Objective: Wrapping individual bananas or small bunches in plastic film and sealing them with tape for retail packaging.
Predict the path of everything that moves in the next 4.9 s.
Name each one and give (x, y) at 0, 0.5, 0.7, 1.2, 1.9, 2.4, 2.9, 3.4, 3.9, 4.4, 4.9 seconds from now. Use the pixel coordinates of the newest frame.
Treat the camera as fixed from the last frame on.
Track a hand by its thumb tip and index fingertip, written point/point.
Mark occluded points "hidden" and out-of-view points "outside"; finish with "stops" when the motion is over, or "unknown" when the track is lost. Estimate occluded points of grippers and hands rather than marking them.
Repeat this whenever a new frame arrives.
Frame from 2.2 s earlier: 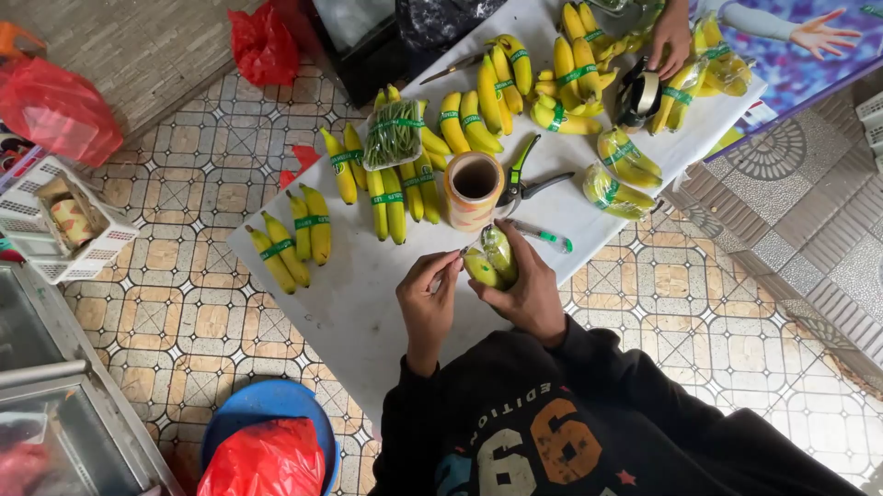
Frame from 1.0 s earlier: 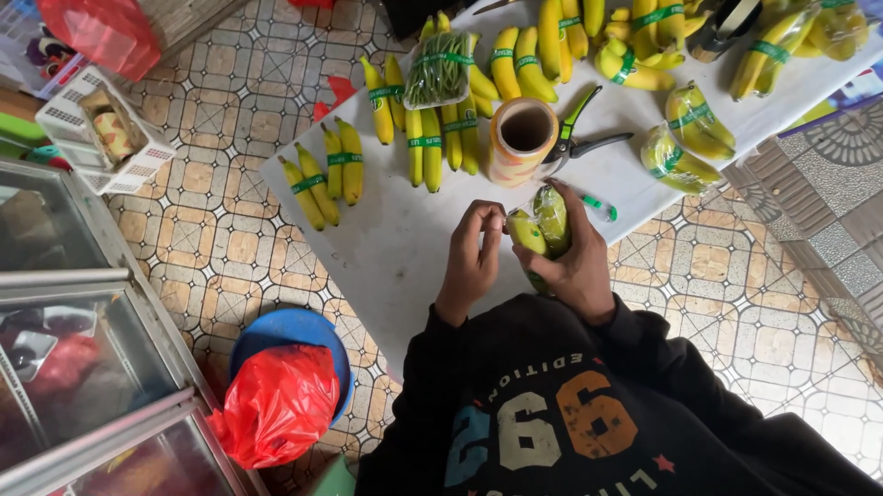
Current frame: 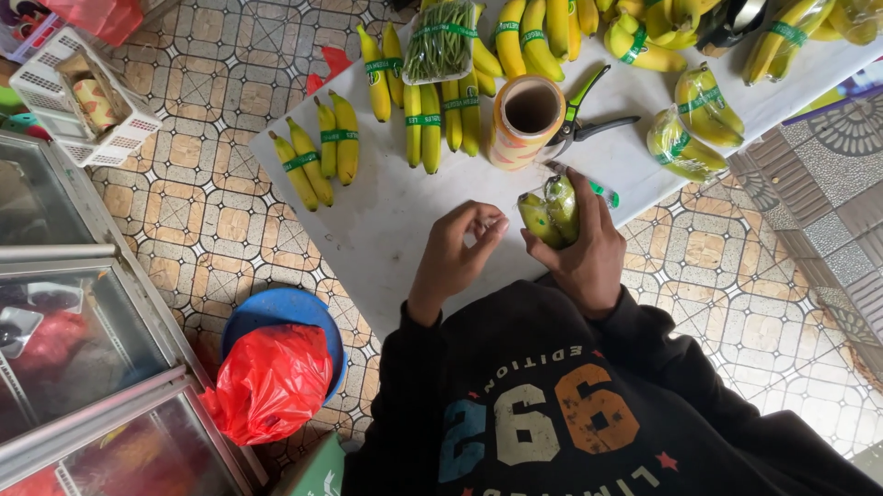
small banana bunch in plastic film: (549, 214) (544, 217) (532, 235) (467, 300) (481, 351) (486, 358) (484, 365) (489, 353) stops
left hand: (502, 225)/(504, 221) (500, 214)/(502, 213) (480, 250)/(498, 200) (490, 318)/(486, 300) (506, 373)/(503, 355) (478, 328)/(491, 301) (487, 327)/(498, 301) (491, 300)/(509, 300) (500, 305)/(506, 303) (491, 297)/(503, 302) (493, 303)/(500, 299)
right hand: (521, 232)/(572, 169) (516, 234)/(565, 171) (507, 230)/(549, 168) (513, 243)/(507, 220) (479, 293)/(479, 288) (485, 297)/(489, 293) (496, 307)/(500, 309) (513, 313)/(513, 311) (507, 309)/(511, 310) (506, 296)/(508, 306) (502, 300)/(508, 305)

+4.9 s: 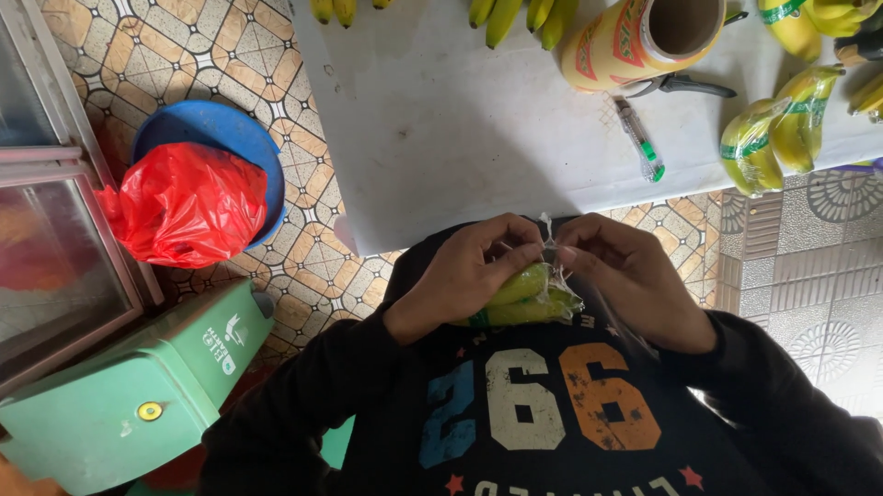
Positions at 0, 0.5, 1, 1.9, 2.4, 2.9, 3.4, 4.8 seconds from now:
left hand: (539, 244)/(546, 241) (542, 250)/(547, 242) (545, 256)/(549, 244) (543, 250)/(547, 232) (525, 243)/(529, 246) (525, 243)/(531, 243) (524, 240)/(531, 244) (545, 261)/(546, 265)
right hand: (556, 246)/(552, 252) (557, 242)/(550, 248) (555, 247)/(549, 250) (558, 248)/(553, 249) (553, 246)/(549, 249) (535, 255)/(537, 241) (547, 242)/(543, 240) (574, 251)/(564, 249)

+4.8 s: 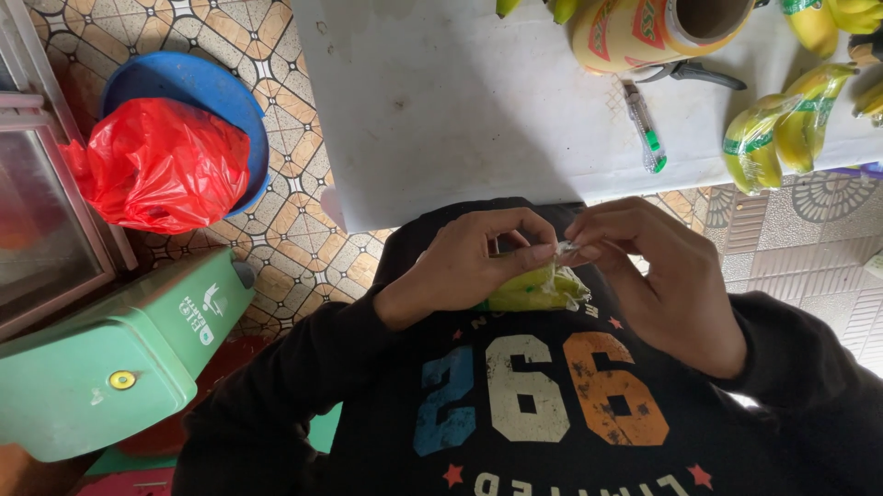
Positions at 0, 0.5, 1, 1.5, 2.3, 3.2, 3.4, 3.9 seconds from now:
left hand: (556, 252)/(555, 255) (551, 299)/(559, 255) (556, 273)/(567, 248) (567, 266)/(579, 244) (578, 268)/(582, 250) (581, 259)/(592, 245) stops
right hand: (589, 243)/(579, 240) (591, 270)/(577, 260) (571, 274)/(568, 266) (587, 295)/(578, 292) (603, 278)/(597, 271) (583, 267)/(553, 288) (574, 275)/(549, 286) (566, 290)/(570, 298)

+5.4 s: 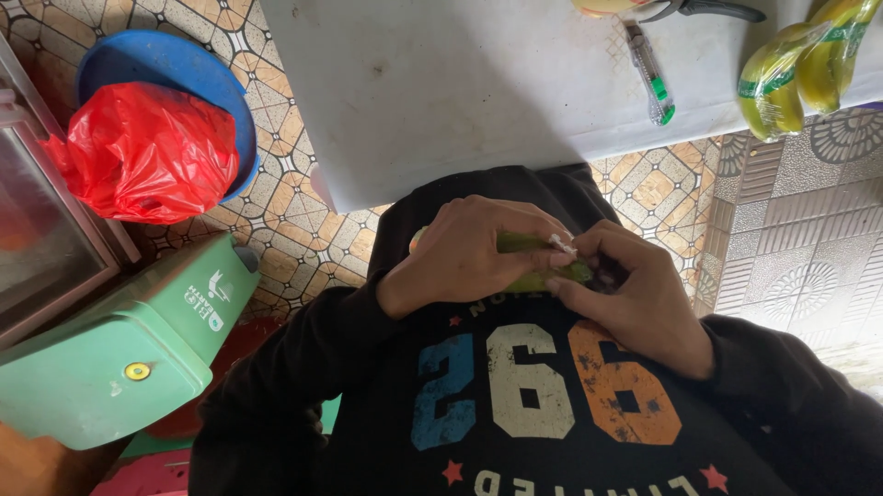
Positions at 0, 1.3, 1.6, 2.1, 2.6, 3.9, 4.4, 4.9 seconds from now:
right hand: (550, 284)/(563, 277) (569, 272)/(559, 257) (557, 277)/(553, 271) (568, 276)/(560, 282) (559, 279)/(543, 273) (560, 282)/(543, 273) (558, 285)/(550, 281) (590, 275)/(587, 284)

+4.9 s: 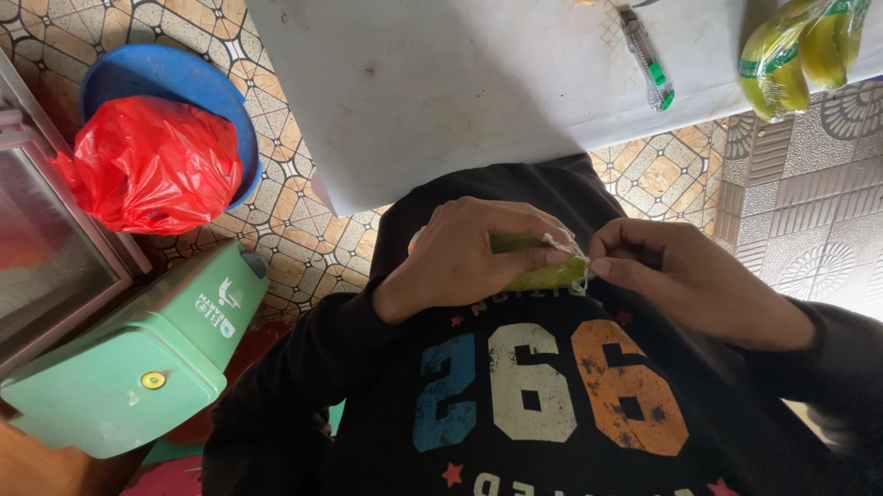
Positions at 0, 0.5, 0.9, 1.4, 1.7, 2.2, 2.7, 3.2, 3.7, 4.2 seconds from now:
left hand: (565, 255)/(573, 250) (569, 255)/(574, 247) (565, 258)/(575, 250) (551, 251)/(565, 243) (547, 249)/(563, 247) (554, 251)/(565, 257) (552, 254)/(567, 255) (556, 251)/(567, 239) (545, 229)/(566, 224) (555, 259)/(547, 226)
right hand: (593, 268)/(590, 276) (572, 265)/(565, 275) (590, 266)/(585, 276) (574, 261)/(565, 264) (573, 264)/(567, 274) (574, 246)/(563, 264) (547, 267)/(525, 253) (576, 247)/(561, 195) (553, 244)/(559, 216) (549, 243)/(551, 228)

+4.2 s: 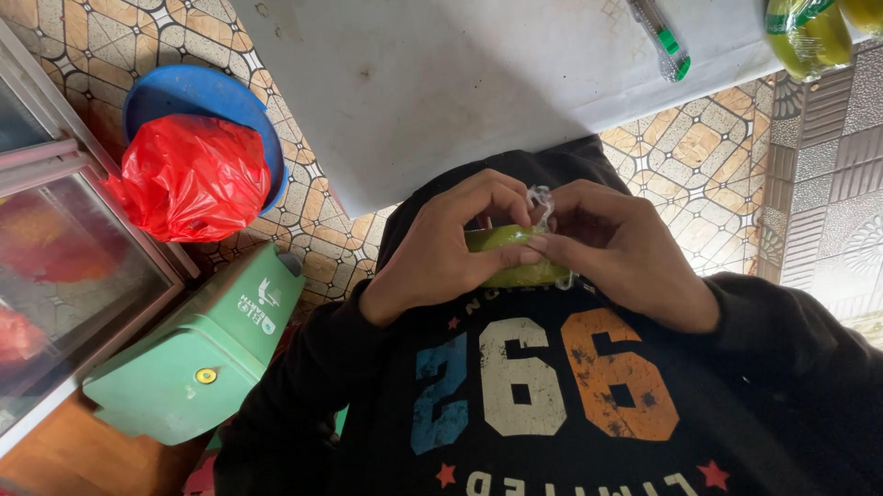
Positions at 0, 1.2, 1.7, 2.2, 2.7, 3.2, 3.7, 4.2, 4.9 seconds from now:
small banana bunch in plastic film: (510, 259) (518, 249) (502, 236) (500, 260) (481, 272) (480, 225) (538, 222) (672, 177) (782, 177)
left hand: (538, 260)/(529, 227) (558, 252)/(543, 236) (541, 272)/(554, 203) (517, 228)/(555, 219) (474, 255)/(501, 227) (467, 225)/(455, 183) (563, 271)/(536, 175) (686, 215)/(673, 156) (856, 222)/(751, 153)
right hand: (533, 243)/(537, 227) (557, 239)/(553, 243) (527, 231)/(523, 225) (599, 245)/(555, 187) (528, 290)/(499, 225) (509, 232)/(501, 194) (640, 209)/(573, 151) (775, 188)/(784, 147) (868, 188)/outside

